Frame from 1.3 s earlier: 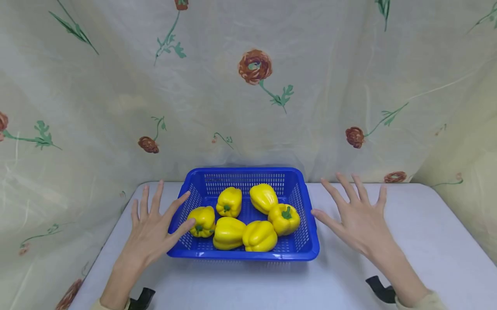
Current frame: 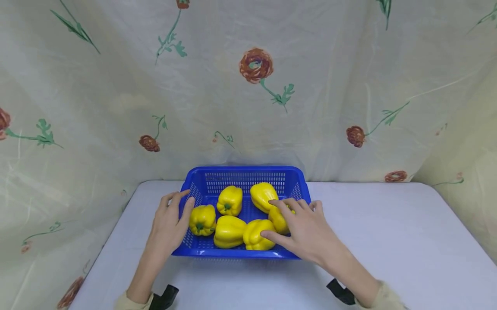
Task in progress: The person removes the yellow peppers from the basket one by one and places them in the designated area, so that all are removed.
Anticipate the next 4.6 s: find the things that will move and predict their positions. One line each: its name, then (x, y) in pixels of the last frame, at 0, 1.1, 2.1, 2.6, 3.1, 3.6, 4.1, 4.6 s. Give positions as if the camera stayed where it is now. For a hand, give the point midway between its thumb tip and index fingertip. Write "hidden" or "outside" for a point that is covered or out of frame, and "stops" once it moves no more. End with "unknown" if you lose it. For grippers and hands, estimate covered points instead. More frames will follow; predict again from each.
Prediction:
yellow bell pepper: (259, 235) (258, 235) (258, 224) (269, 216) (296, 197) (320, 186) (323, 186) (316, 191)
right hand: (271, 213) (261, 227) (259, 220) (265, 212) (291, 194) (314, 184) (319, 183) (312, 188)

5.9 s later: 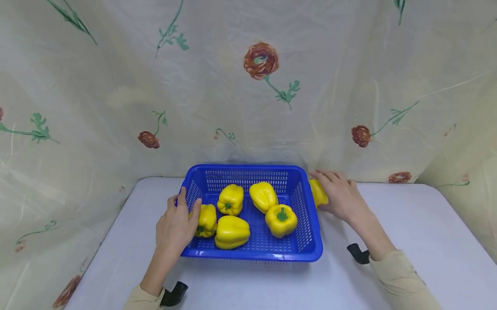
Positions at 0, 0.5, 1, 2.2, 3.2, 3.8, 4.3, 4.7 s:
yellow bell pepper: (281, 220) (281, 220) (281, 220) (273, 224) (274, 225) (280, 218) (286, 212) (290, 207)
right hand: (316, 187) (313, 183) (295, 195) (275, 221) (274, 223) (280, 215) (285, 209) (289, 204)

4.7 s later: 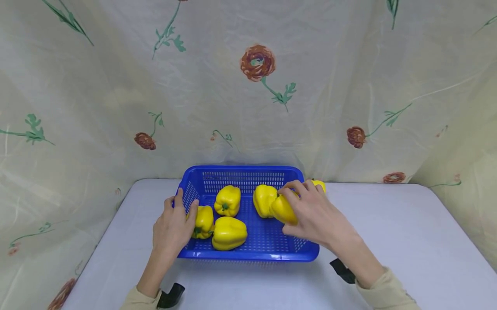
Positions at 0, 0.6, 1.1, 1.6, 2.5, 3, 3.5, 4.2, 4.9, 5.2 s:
yellow bell pepper: (287, 208) (304, 197) (324, 189) (339, 186) (338, 194) stops
right hand: (286, 204) (301, 195) (319, 188) (334, 183) (333, 187) (333, 187) (331, 188) (315, 176) (271, 199) (267, 201)

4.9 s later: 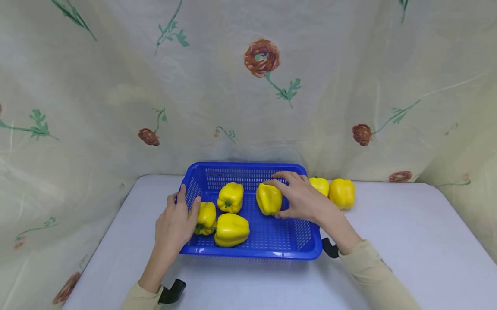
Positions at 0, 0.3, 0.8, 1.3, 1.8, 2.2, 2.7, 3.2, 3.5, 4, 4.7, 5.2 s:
yellow bell pepper: (269, 198) (269, 199) (268, 199) (270, 197) (280, 190) (295, 180) (309, 178) (326, 178) (337, 179) (354, 182) (369, 187) (370, 192)
right hand: (274, 197) (269, 199) (269, 198) (269, 197) (278, 191) (294, 181) (305, 179) (322, 179) (331, 180) (346, 183) (364, 187) (363, 191)

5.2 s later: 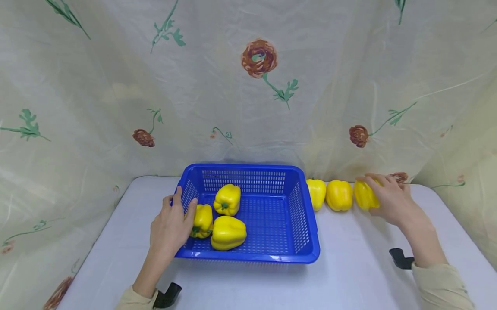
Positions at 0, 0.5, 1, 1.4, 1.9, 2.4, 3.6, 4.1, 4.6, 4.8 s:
right hand: (360, 193) (357, 194) (357, 194) (357, 194) (357, 195) (348, 189) (267, 201) (255, 210) (258, 213) (257, 213)

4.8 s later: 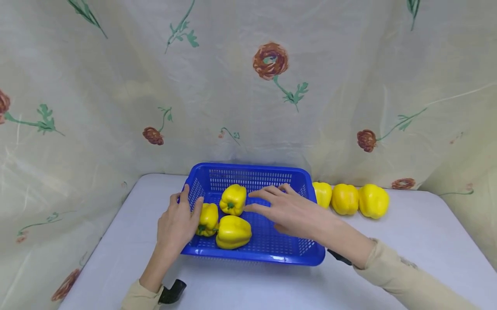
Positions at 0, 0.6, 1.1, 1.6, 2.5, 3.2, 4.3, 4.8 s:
yellow bell pepper: (234, 232) (234, 232) (233, 233) (234, 233) (236, 230) (259, 210) (310, 192) (329, 197)
right hand: (263, 214) (245, 216) (235, 224) (234, 227) (240, 229) (258, 211) (305, 194) (323, 197)

